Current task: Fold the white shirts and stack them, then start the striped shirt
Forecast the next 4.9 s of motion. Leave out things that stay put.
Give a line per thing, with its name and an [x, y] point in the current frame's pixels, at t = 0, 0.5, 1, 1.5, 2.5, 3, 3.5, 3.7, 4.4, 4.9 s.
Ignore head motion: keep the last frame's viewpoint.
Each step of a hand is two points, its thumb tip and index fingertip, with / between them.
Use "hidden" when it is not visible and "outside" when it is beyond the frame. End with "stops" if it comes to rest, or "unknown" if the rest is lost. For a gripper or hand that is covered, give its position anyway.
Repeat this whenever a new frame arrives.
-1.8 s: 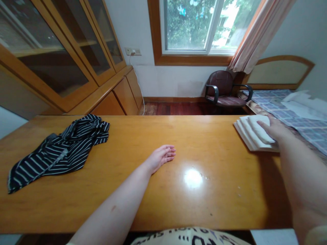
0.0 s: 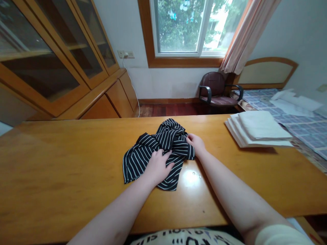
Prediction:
black shirt with white stripes: [159, 151] [157, 150] [156, 149] [155, 146] [149, 146] [143, 149] [148, 153] [149, 153] [146, 150] [154, 159]
left hand: [174, 162]/[173, 150] [162, 155]/[155, 136] [143, 145]/[148, 140] [112, 142]/[112, 137] [120, 137]/[121, 134] [114, 137]/[108, 136] [149, 151]/[149, 137] [148, 152]/[142, 136] [145, 149]/[143, 136] [146, 147]/[143, 139]
right hand: [186, 138]/[187, 142] [185, 136]/[181, 133] [185, 134]/[183, 134] [210, 125]/[207, 128] [180, 141]/[181, 140] [180, 145]/[180, 145] [176, 148]/[176, 139] [175, 145]/[180, 137] [178, 145]/[175, 135] [187, 136]/[189, 136]

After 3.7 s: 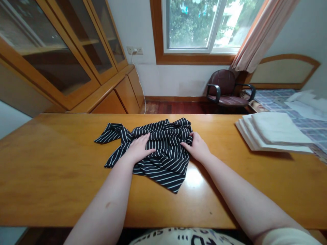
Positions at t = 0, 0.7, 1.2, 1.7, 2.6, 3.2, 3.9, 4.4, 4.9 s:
black shirt with white stripes: [157, 150] [155, 146] [162, 156] [164, 164] [166, 159] [165, 156] [166, 146] [164, 141] [166, 139]
left hand: [155, 148]/[150, 133] [152, 145]/[151, 132] [154, 144]/[151, 135] [146, 143]/[144, 138] [154, 142]/[152, 135] [152, 141]/[147, 133] [155, 144]/[152, 135] [156, 145]/[153, 136] [158, 155]/[159, 141]
right hand: [183, 143]/[188, 135] [186, 144]/[183, 133] [196, 135]/[197, 135] [189, 140]/[189, 137] [190, 136]/[194, 131] [184, 150]/[184, 150] [186, 140]/[190, 140] [187, 139]/[189, 134] [195, 135]/[196, 133]

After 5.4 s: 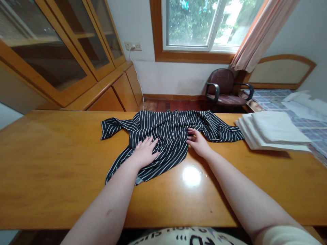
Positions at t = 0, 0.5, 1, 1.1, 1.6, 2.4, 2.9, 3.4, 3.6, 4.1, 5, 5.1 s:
black shirt with white stripes: [165, 137] [165, 137] [166, 139] [166, 139] [168, 142] [169, 156] [172, 161] [175, 160] [173, 157] [170, 157] [174, 161] [174, 161]
left hand: [159, 152]/[158, 139] [160, 149]/[157, 137] [144, 137]/[139, 131] [136, 136]/[127, 134] [135, 138]/[134, 139] [131, 159]/[127, 146] [132, 162]/[129, 150] [153, 166]/[153, 150] unknown
right hand: [187, 140]/[187, 129] [192, 134]/[194, 134] [194, 136]/[190, 133] [194, 139]/[188, 136] [194, 144]/[193, 141] [220, 166]/[215, 153] [224, 172]/[220, 157] [210, 153]/[209, 142] [193, 149]/[194, 136] [195, 158]/[196, 143] [232, 167]/[223, 162] [232, 160]/[227, 164]

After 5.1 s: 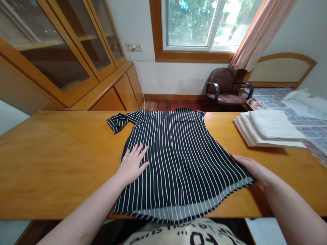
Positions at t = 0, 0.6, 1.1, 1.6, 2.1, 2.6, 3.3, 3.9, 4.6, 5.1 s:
black shirt with white stripes: [175, 158] [176, 159] [173, 157] [175, 157] [175, 162] [174, 163] stops
right hand: [230, 156]/[225, 160] [221, 149]/[222, 146] [192, 144]/[194, 131] [192, 145]/[195, 132] [195, 157]/[197, 142] [187, 129]/[190, 121] [187, 139]/[191, 129] [189, 141]/[194, 132] [190, 148]/[195, 140] [170, 137]/[174, 127]

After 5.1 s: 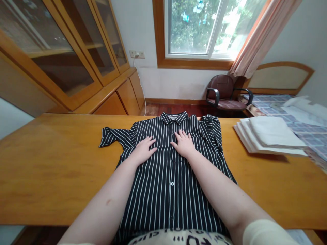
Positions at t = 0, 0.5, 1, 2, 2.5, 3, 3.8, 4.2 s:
right hand: [171, 142]/[175, 132] [171, 142]/[175, 132] [172, 142]/[175, 133] [180, 138]/[181, 134] [178, 136]/[178, 130] [177, 136]/[179, 136] [168, 146]/[168, 134] [165, 152]/[167, 138]

